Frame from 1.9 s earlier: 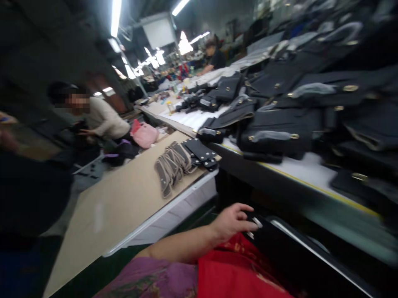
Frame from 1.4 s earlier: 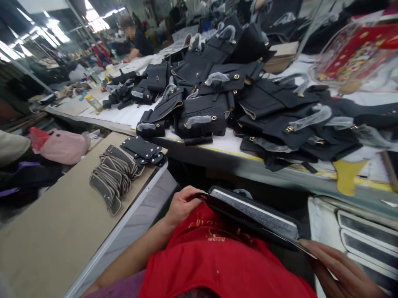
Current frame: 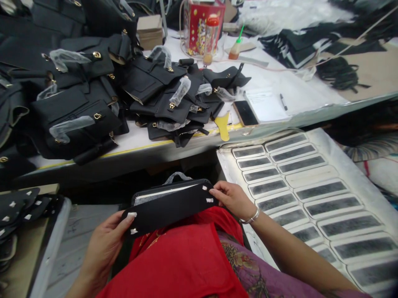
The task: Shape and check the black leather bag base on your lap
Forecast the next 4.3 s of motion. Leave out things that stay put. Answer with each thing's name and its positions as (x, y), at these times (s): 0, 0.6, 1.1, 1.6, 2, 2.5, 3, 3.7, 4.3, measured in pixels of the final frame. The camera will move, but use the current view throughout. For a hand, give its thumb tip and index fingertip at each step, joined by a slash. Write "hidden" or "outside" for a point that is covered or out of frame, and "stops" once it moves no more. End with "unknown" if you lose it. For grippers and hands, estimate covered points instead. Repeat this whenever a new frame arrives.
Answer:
black leather bag base: (169, 209) (174, 206) (168, 217) (168, 210) (171, 199) (172, 197) (171, 197) (181, 195) (168, 197)
left hand: (135, 215)/(136, 210) (126, 217)/(128, 210) (126, 227)/(127, 227) (132, 215)/(131, 209) (136, 202)/(134, 201) (137, 197)/(134, 200) (136, 197)/(133, 199) (174, 198)/(166, 180) (209, 204)/(206, 181)
right hand: (210, 190)/(214, 196) (214, 188)/(216, 190) (210, 200)/(212, 203) (210, 192)/(213, 196) (209, 185)/(213, 192) (210, 187)/(215, 193) stops

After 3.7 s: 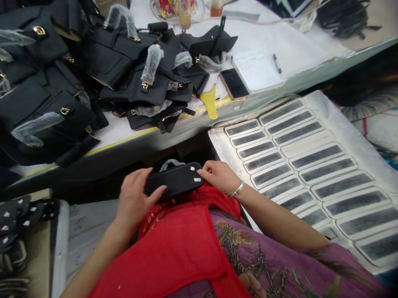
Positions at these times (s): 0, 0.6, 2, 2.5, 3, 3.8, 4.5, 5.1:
black leather bag base: (169, 182) (156, 186) (160, 186) (159, 185) (158, 186) (153, 187) stops
left hand: (162, 186)/(152, 170) (200, 186)/(195, 164) (117, 198)/(120, 205) (118, 198)/(121, 205) (119, 198)/(119, 206) (120, 200)/(121, 207) (118, 201)/(118, 208) (119, 200)/(116, 205)
right hand: (199, 172)/(205, 177) (200, 171)/(206, 177) (190, 174)/(203, 178) (191, 174)/(203, 177) (189, 175)/(202, 178) (144, 206)/(136, 182) (125, 209)/(124, 189) (138, 208)/(126, 183)

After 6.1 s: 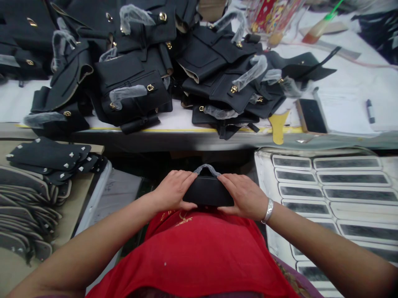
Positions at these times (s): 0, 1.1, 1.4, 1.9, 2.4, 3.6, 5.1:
black leather bag base: (207, 191) (204, 192) (210, 192) (202, 192) (209, 194) (206, 193) (203, 201)
left hand: (196, 206)/(198, 177) (194, 193)/(196, 179) (170, 189)/(173, 175) (170, 190)/(170, 176) (176, 185)/(174, 175) (167, 190)/(169, 176) (191, 188)/(200, 185)
right hand: (220, 208)/(218, 179) (219, 193)/(217, 180) (244, 192)/(243, 181) (247, 194)/(242, 185) (254, 197)/(251, 187) (246, 188)/(242, 181) (200, 182)/(211, 181)

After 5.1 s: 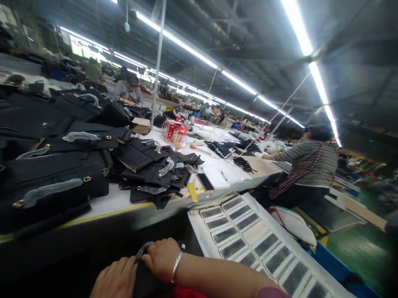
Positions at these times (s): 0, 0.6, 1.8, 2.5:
black leather bag base: (147, 281) (147, 269) (151, 266) (154, 266)
left hand: (132, 272)/(142, 263) (137, 292)/(133, 259) (123, 271)/(126, 262) (130, 282)/(128, 260)
right hand: (142, 256)/(153, 252) (158, 272)/(161, 245) (171, 251)/(173, 240) (175, 257)/(178, 234)

